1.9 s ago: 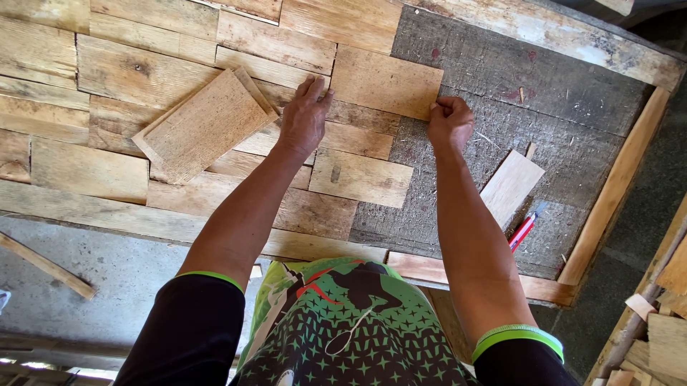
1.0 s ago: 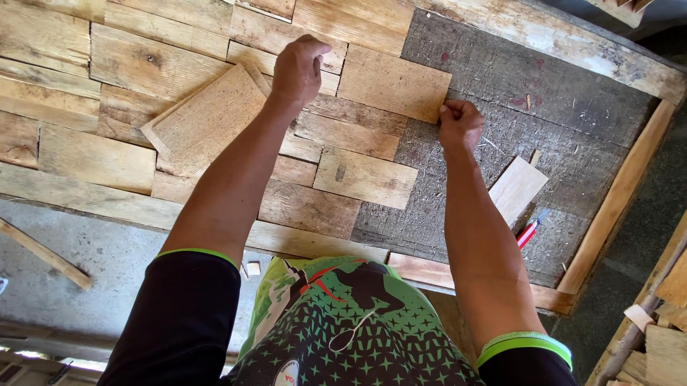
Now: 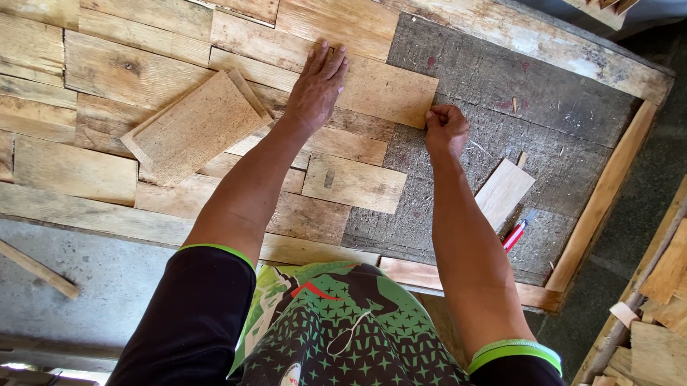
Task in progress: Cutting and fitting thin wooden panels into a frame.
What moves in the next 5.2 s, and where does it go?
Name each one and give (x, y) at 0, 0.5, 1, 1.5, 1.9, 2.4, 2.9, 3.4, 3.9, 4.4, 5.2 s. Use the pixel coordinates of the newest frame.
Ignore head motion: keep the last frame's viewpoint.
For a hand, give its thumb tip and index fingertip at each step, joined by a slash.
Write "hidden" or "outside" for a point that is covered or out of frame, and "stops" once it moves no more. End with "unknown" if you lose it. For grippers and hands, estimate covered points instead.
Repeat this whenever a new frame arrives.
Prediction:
tan wooden panel: (384, 90) (384, 91) (384, 92) (395, 77) stops
speckled wooden panel: (198, 128) (198, 128) (198, 128) (198, 128) (207, 104) (199, 95) (358, 143) (468, 158) (459, 145) (447, 145) hidden
pale wooden panel: (501, 195) (501, 195) (501, 195) (501, 195) (501, 195) (496, 202) (492, 194) (548, 196) (490, 172) (470, 164) (471, 157)
left hand: (338, 85)/(347, 56) (343, 87)/(349, 57) (345, 90)/(350, 59) (278, 129)/(261, 103) (211, 160)/(150, 107) (202, 165)/(130, 101) (365, 216)/(312, 172) (445, 185)/(444, 168) (441, 184)/(447, 170) (448, 185)/(454, 172) (445, 193)/(447, 183)
right hand: (428, 115)/(432, 111) (428, 115)/(431, 111) (430, 111)/(434, 108) (444, 106)/(445, 104) (430, 143)/(435, 138) (452, 233)/(494, 237) (457, 235)/(515, 236) (542, 244)/(544, 243) (508, 218)/(514, 212) (492, 205)/(497, 200) (483, 199)/(491, 194)

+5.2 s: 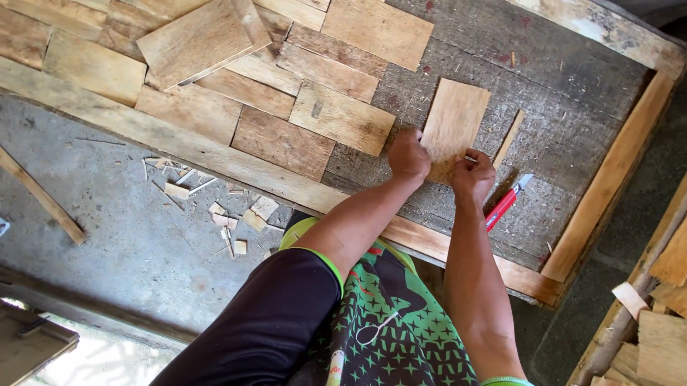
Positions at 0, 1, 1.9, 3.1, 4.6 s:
pale wooden panel: (453, 129) (465, 135) (479, 141) (468, 141) (460, 143)
small stack of wooden panels: (202, 41) (195, 43) (190, 39) (200, 39) (231, 55)
left hand: (416, 145)/(419, 135) (232, 73)/(226, 54) (207, 70)/(195, 44) (222, 78)/(206, 40) (449, 144)/(450, 126)
right hand: (456, 157)/(465, 153) (461, 160)/(469, 156) (466, 162)/(474, 159) (463, 164)/(471, 161) (472, 170)/(477, 169)

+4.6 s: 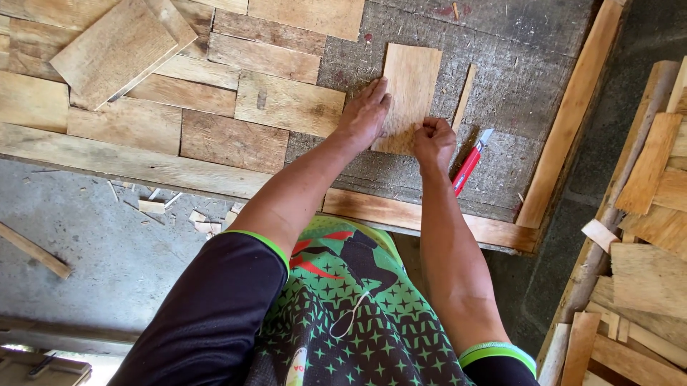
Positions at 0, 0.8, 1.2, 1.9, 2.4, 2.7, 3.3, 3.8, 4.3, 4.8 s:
left hand: (385, 100)/(384, 81) (376, 133)/(387, 91) (375, 133)/(388, 91) (388, 98)/(384, 91) (384, 98)/(385, 109) (374, 81)/(383, 77) (374, 93)/(381, 88) (370, 110)/(373, 105) (404, 107)/(413, 93) (416, 117)/(417, 85)
right hand: (416, 124)/(422, 122) (416, 125)/(422, 123) (415, 125)/(422, 123) (423, 127)/(427, 122) (398, 144)/(425, 119) (399, 143)/(422, 119) (400, 143)/(423, 117) (397, 144)/(420, 116) (408, 141)/(420, 118) (463, 158)/(477, 147)

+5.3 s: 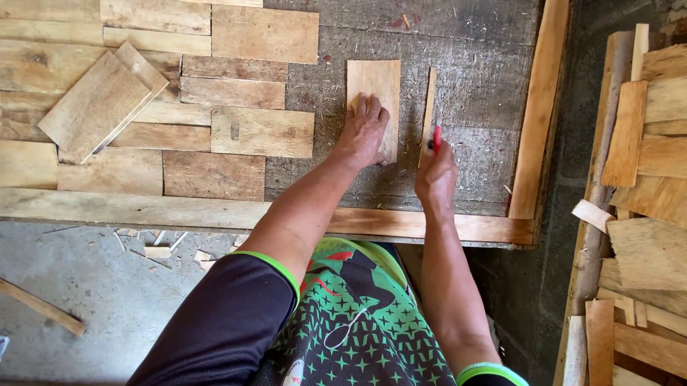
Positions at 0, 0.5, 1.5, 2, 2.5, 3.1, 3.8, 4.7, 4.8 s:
red utility knife: (436, 138) (399, 90) (394, 91) (391, 108) (390, 126) (391, 149) (389, 185) (400, 115) (396, 111)
left hand: (380, 162)/(381, 109) (372, 150)/(377, 97) (380, 163)/(381, 97) (367, 146)/(378, 98) (372, 157)/(376, 96) (369, 159)/(377, 96) (381, 167)/(378, 97) (365, 157)/(376, 100) (357, 137)/(376, 101)
right hand: (437, 153)/(440, 150) (395, 106)/(406, 83) (399, 110)/(402, 84) (396, 138)/(398, 103) (391, 158)/(395, 121) (398, 179)/(397, 143) (394, 219)/(397, 179) (403, 135)/(407, 106) (403, 132)/(405, 99)

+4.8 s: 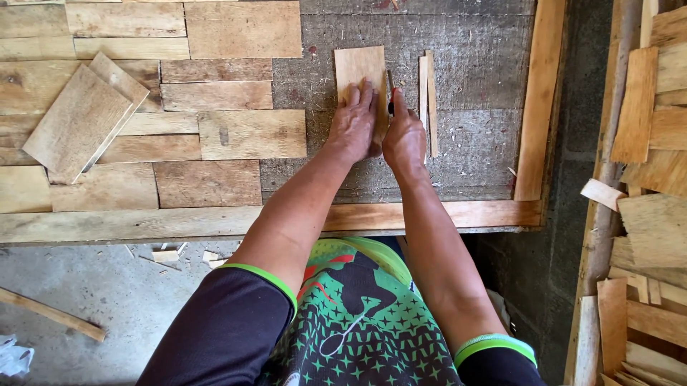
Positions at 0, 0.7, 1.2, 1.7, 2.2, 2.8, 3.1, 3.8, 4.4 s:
red utility knife: (392, 99) (388, 122) (390, 150) (398, 120) (391, 103) (390, 125) (392, 134) (397, 166) (437, 127)
left hand: (353, 129)/(370, 90) (363, 136)/(373, 84) (374, 154)/(372, 84) (378, 157)/(374, 87) (361, 144)/(375, 93) (368, 145)/(378, 91) (365, 145)/(377, 91) (383, 149)/(378, 88) (377, 135)/(374, 91)
right hand: (400, 121)/(400, 86) (397, 146)/(395, 115) (403, 179)/(399, 140) (412, 137)/(410, 110) (401, 120)/(399, 94) (399, 143)/(398, 118) (400, 150)/(397, 126) (412, 185)/(407, 161) (428, 156)/(436, 116)

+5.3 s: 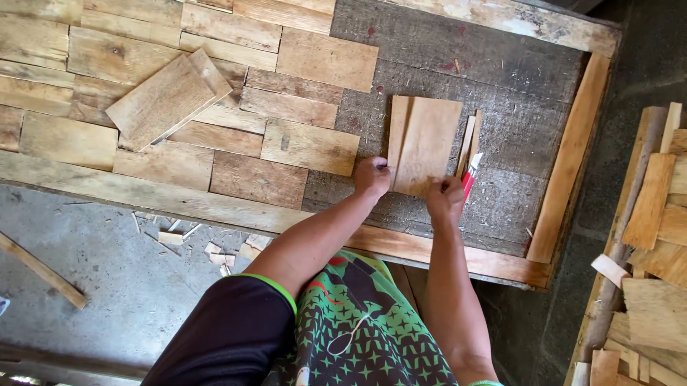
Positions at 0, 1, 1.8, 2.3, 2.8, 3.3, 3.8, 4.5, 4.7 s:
speckled wooden panel: (400, 134) (317, 108) (351, 192) (338, 193) stops
pale wooden panel: (427, 147) (459, 138) stops
left hand: (391, 167)/(386, 163) (331, 150)/(330, 148) (267, 202)/(275, 191) (270, 202)/(283, 192) stops
right hand: (436, 180)/(439, 181) (355, 147)/(351, 146) (387, 204)/(387, 204) (383, 206)/(384, 205) (381, 205)/(384, 205) stops

